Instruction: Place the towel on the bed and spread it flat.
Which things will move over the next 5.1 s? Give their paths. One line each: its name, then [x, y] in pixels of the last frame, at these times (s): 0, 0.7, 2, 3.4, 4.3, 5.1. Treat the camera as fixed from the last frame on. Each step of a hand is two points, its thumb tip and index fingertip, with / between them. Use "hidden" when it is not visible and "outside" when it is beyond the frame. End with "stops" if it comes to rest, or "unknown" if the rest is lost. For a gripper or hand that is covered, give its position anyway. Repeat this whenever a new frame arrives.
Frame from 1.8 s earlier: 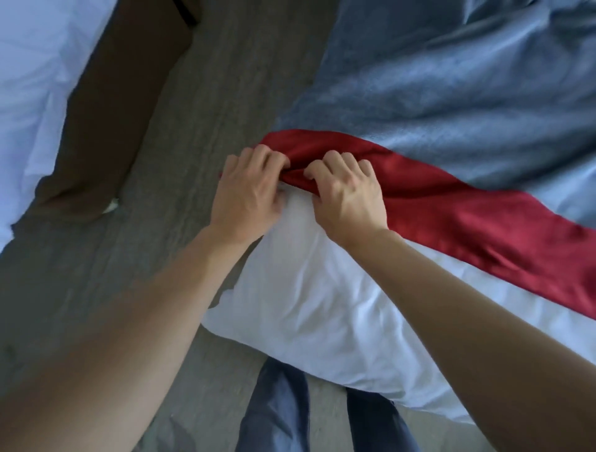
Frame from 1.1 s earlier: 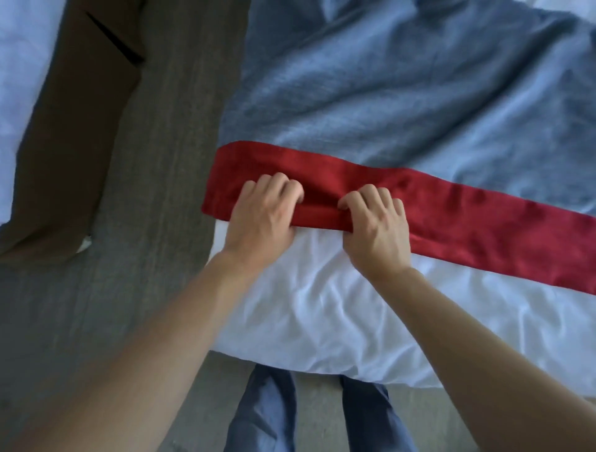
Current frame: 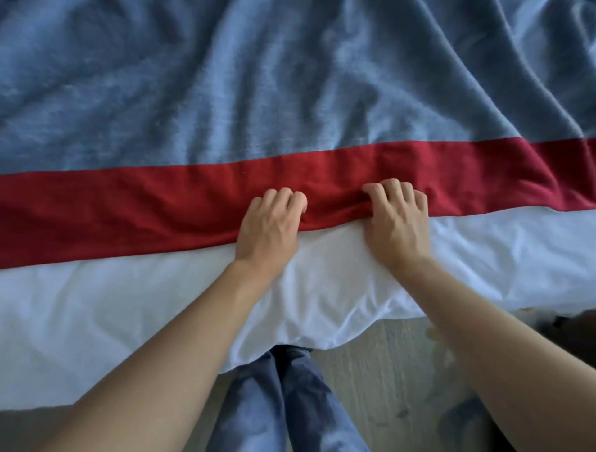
blue-gray towel with red stripe: [289, 103] [368, 110] [526, 77] [512, 83] [335, 102] [232, 93]
left hand: [282, 219]/[296, 214] [460, 197]/[468, 198] outside [594, 188]/outside [401, 230]/[411, 218] [171, 204]/[174, 198]
right hand: [379, 214]/[370, 193] [557, 202]/[551, 193] outside outside [434, 222]/[432, 216] [191, 202]/[187, 194]

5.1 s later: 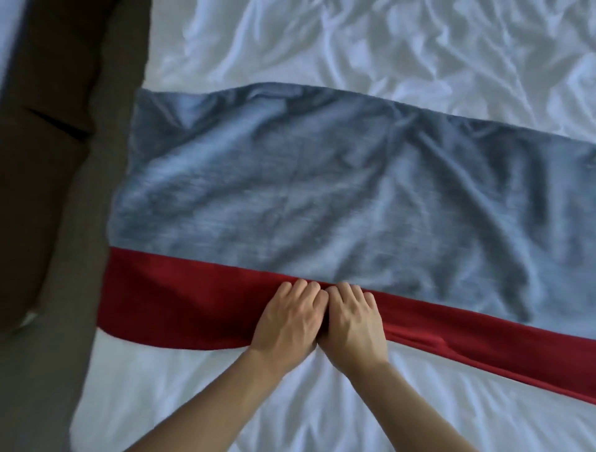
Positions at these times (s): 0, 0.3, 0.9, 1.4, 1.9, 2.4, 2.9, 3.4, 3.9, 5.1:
blue-gray towel with red stripe: [391, 228] [355, 233] [345, 183] [335, 210] [336, 216] [333, 220] [336, 222] [327, 214] [319, 206] [363, 204]
left hand: [309, 317]/[315, 314] [244, 348]/[248, 340] [221, 219]/[223, 209] [197, 344]/[182, 333] [204, 340]/[187, 335] [207, 339]/[196, 335] [201, 351]/[190, 346] [210, 260]/[203, 261] [175, 94]/[183, 89] [242, 157]/[224, 121]
right hand: [326, 317]/[328, 313] [265, 351]/[259, 342] [233, 212]/[249, 203] [208, 345]/[226, 340] [210, 341]/[220, 342] [214, 339]/[222, 342] [222, 366]/[221, 360] [220, 264]/[223, 267] [263, 95]/[263, 81] [296, 177]/[314, 143]

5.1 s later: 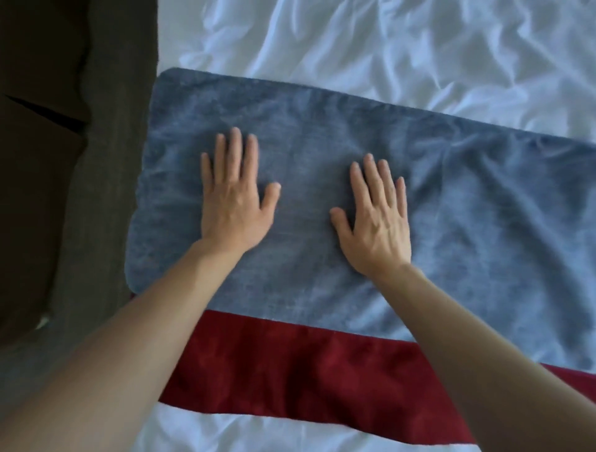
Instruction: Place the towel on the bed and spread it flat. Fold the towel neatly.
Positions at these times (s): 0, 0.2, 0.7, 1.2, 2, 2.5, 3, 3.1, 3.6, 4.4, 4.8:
blue-gray towel with red stripe: [419, 247] [424, 254] [440, 267] [251, 167] stops
left hand: [274, 184]/[251, 140] [349, 229]/[350, 186] [475, 273]/[480, 230] [488, 281]/[469, 234] unknown
right hand: [337, 208]/[358, 167] [376, 235]/[391, 195] [516, 263]/[538, 227] [521, 282]/[535, 246] unknown

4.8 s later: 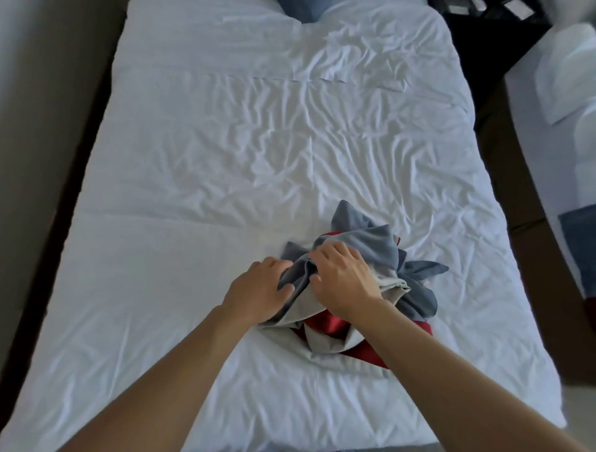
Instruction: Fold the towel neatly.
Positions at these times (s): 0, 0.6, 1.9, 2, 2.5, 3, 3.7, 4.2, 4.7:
blue-gray towel with red stripe: [359, 284] [352, 283] [329, 281] [328, 282] [323, 274] [301, 266] [287, 263] [276, 262] [258, 254]
left hand: [290, 281]/[289, 262] [280, 275]/[280, 276] [246, 256]/[244, 246] [277, 263]/[271, 244] [211, 269]/[210, 262] [172, 270]/[202, 282] [143, 281]/[139, 292] [112, 267]/[97, 275] [122, 264]/[74, 256]
right hand: [315, 271]/[311, 258] [297, 254]/[297, 249] [299, 232]/[308, 240] [288, 234]/[298, 240] [246, 255]/[248, 240] [223, 235]/[225, 240] [206, 260]/[205, 260] [211, 273]/[207, 257] [164, 227]/[155, 223]

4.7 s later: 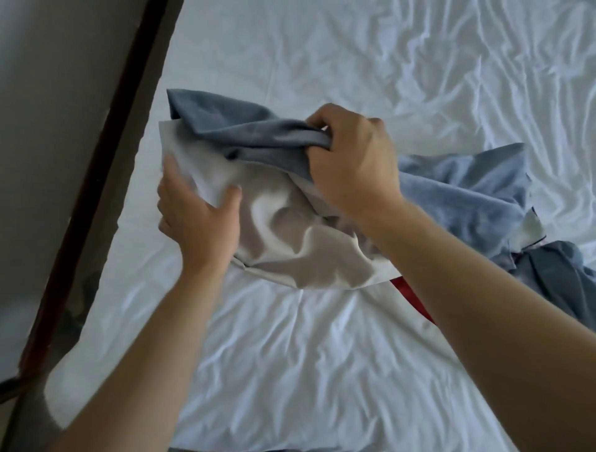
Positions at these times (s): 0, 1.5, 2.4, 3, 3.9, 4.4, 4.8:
blue-gray towel with red stripe: [382, 210] [367, 226] [366, 231] [359, 231] [352, 221] [333, 215] [328, 214]
left hand: [234, 186]/[170, 159] [295, 312]/[293, 306] [250, 176]/[250, 170] [233, 206]/[219, 179] [226, 202]/[221, 178] [185, 183]/[174, 183] [195, 188]/[166, 191]
right hand: [325, 139]/[307, 130] [309, 196]/[314, 159] [269, 185]/[267, 179] [283, 176]/[271, 176] [283, 174]/[276, 153] [296, 185]/[305, 182] [301, 189]/[322, 155]

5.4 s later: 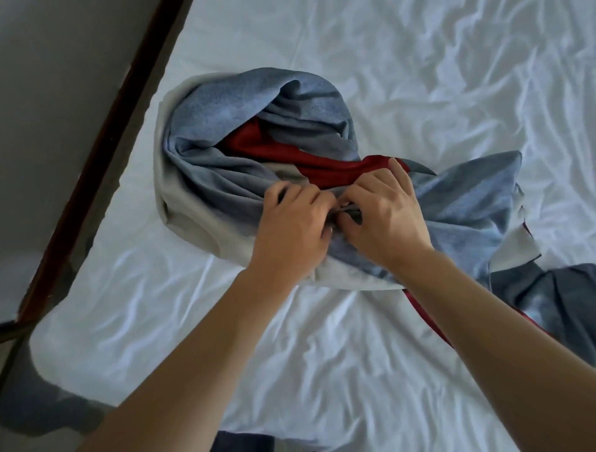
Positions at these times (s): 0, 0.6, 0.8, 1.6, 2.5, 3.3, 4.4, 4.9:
blue-gray towel with red stripe: [345, 196] [339, 201] [336, 199] [309, 196] [285, 200] [256, 185] [259, 167] [259, 167]
left hand: [327, 222]/[331, 212] [348, 232]/[349, 219] [280, 208]/[291, 202] [229, 205]/[230, 214] [124, 255]/[138, 243] [56, 243]/[57, 241] [80, 128]/[87, 117] [234, 108]/[239, 100]
right hand: [346, 208]/[350, 206] [366, 211]/[364, 213] [385, 218]/[400, 170] [342, 177]/[338, 142] [206, 187]/[199, 178] [119, 229]/[95, 194] [111, 109]/[129, 106] [272, 105]/[278, 93]

